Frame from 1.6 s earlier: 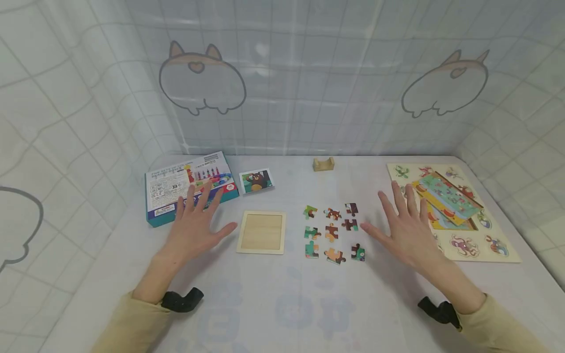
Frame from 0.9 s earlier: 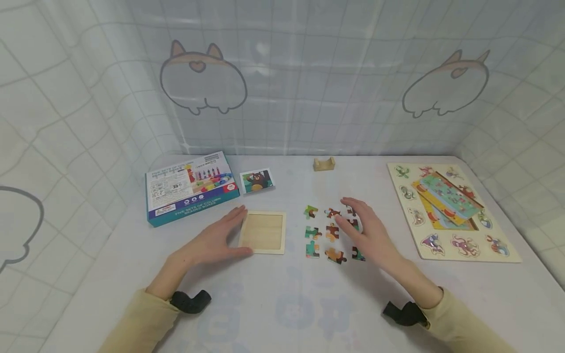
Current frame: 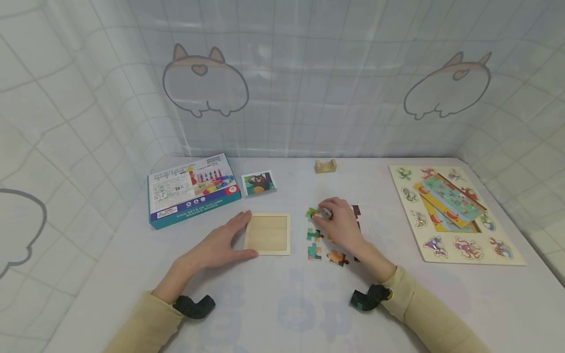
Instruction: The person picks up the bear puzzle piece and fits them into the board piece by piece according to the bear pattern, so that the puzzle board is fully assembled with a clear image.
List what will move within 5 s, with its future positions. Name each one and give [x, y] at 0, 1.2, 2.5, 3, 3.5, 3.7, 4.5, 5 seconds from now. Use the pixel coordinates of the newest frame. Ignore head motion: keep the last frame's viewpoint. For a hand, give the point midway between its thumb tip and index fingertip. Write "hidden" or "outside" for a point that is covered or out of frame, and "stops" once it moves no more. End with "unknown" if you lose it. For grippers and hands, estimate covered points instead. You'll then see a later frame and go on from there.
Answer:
light green corner puzzle piece: [312, 213] [312, 213] [287, 217] [266, 222] [257, 222] stops
right hand: [308, 214] [309, 216] [284, 219] [262, 222] [253, 222] stops

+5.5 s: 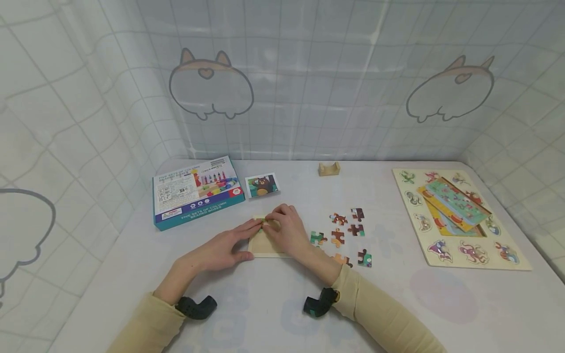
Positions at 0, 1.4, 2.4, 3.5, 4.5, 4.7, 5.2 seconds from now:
right hand: [256, 225] [334, 218] [336, 222] [336, 223] [335, 220] [336, 220] [329, 220]

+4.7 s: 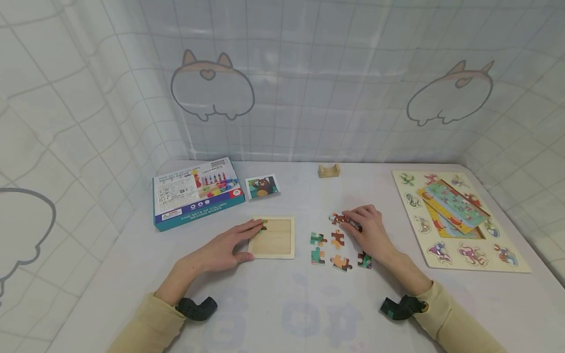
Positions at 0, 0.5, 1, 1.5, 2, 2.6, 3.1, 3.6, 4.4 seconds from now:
brown bear face puzzle piece: [337, 219] [331, 219] [307, 221] [282, 222] [271, 224] stops
right hand: [336, 221] [330, 221] [304, 224] [278, 225] [268, 225] stops

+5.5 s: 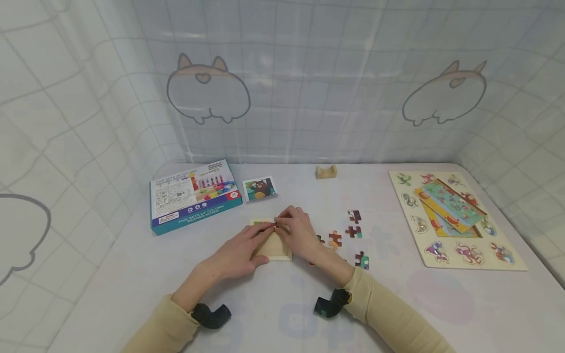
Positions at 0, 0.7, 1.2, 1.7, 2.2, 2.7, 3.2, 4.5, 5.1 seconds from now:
dark brown corner puzzle piece: [354, 216] [354, 216] [354, 216] [354, 216] [355, 216] [355, 216] [356, 217] [347, 215] [310, 220]
right hand: [266, 226] [284, 226] [331, 220] [353, 214] [352, 215] [352, 217] [352, 218] [343, 217] [305, 221]

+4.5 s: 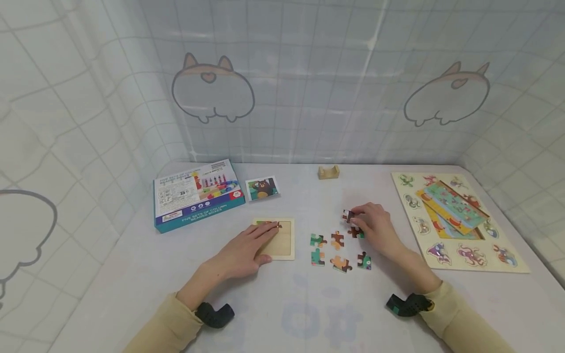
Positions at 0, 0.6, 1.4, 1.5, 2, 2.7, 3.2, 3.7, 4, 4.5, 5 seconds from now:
dark brown corner puzzle piece: [349, 216] [312, 220] [286, 224] stops
right hand: [345, 217] [307, 221] [280, 225] [278, 226] [279, 226] [278, 227] [278, 228] [278, 228] [286, 221] [314, 230] [313, 242]

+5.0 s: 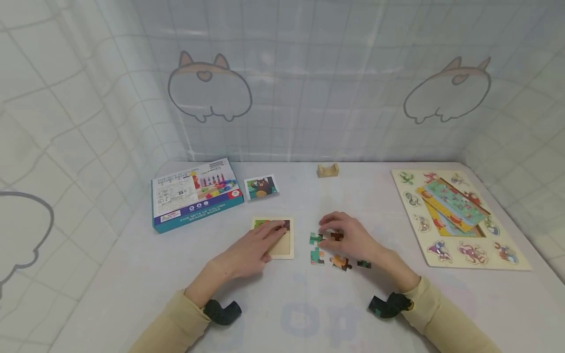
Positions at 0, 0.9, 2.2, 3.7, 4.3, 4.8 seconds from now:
teal edge puzzle piece: [316, 238] [315, 237] [300, 235] [265, 235] stops
left hand: [271, 243] [269, 244] [255, 243] stops
right hand: [312, 241] [312, 242] [297, 238] [259, 236] stops

